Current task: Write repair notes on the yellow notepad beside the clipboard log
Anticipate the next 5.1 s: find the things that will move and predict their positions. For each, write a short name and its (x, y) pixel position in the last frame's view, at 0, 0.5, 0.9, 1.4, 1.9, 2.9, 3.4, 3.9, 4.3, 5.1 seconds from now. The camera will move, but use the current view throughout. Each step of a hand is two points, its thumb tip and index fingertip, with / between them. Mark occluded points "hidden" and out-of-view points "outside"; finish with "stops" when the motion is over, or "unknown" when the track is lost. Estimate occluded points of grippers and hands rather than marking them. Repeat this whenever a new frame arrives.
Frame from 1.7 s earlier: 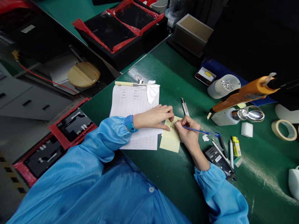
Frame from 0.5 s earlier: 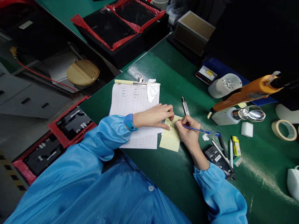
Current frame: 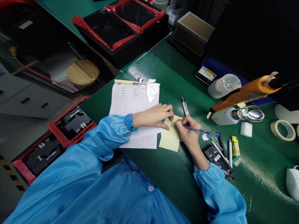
blue ballpoint pen: (198, 130) (198, 130) (198, 130) (198, 130) (198, 130) (199, 130) (200, 130) (202, 132) (205, 131) (205, 131)
right hand: (179, 121)/(185, 128) (179, 121)/(185, 128) (179, 121)/(185, 128) (179, 121)/(185, 128) (180, 121)/(185, 128) (180, 121)/(186, 128) (180, 121)/(187, 128) (182, 122)/(188, 129) (183, 115)/(187, 127) (185, 113)/(186, 125)

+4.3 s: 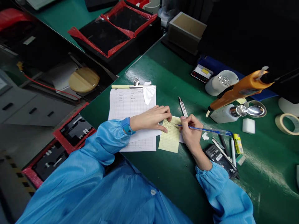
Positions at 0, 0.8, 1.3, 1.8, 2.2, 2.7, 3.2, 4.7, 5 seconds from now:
blue ballpoint pen: (204, 129) (203, 130) (201, 131) (195, 132) (193, 130) (195, 131) stops
left hand: (168, 131)/(167, 122) (172, 131)/(167, 122) (172, 136)/(167, 122) (172, 133)/(165, 124) (170, 130)/(166, 123) stops
right hand: (181, 115)/(186, 127) (182, 113)/(184, 125) (182, 114)/(183, 124) (175, 121)/(180, 128) (174, 122)/(180, 129) stops

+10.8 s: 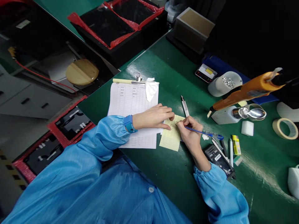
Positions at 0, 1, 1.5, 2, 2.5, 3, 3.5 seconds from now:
blue ballpoint pen: (199, 132) (201, 132) (205, 133) (209, 139) (206, 149) (208, 147) (209, 145)
left hand: (171, 128)/(169, 121) (171, 129)/(170, 121) (170, 129)/(169, 121) (173, 117)/(170, 114) (167, 108)/(170, 110) (158, 104)/(173, 103) (158, 105)/(173, 104)
right hand: (180, 122)/(186, 129) (181, 122)/(186, 129) (183, 122)/(190, 129) (189, 118)/(189, 131) (188, 127)/(187, 138) (191, 125)/(187, 135) (191, 125)/(188, 136)

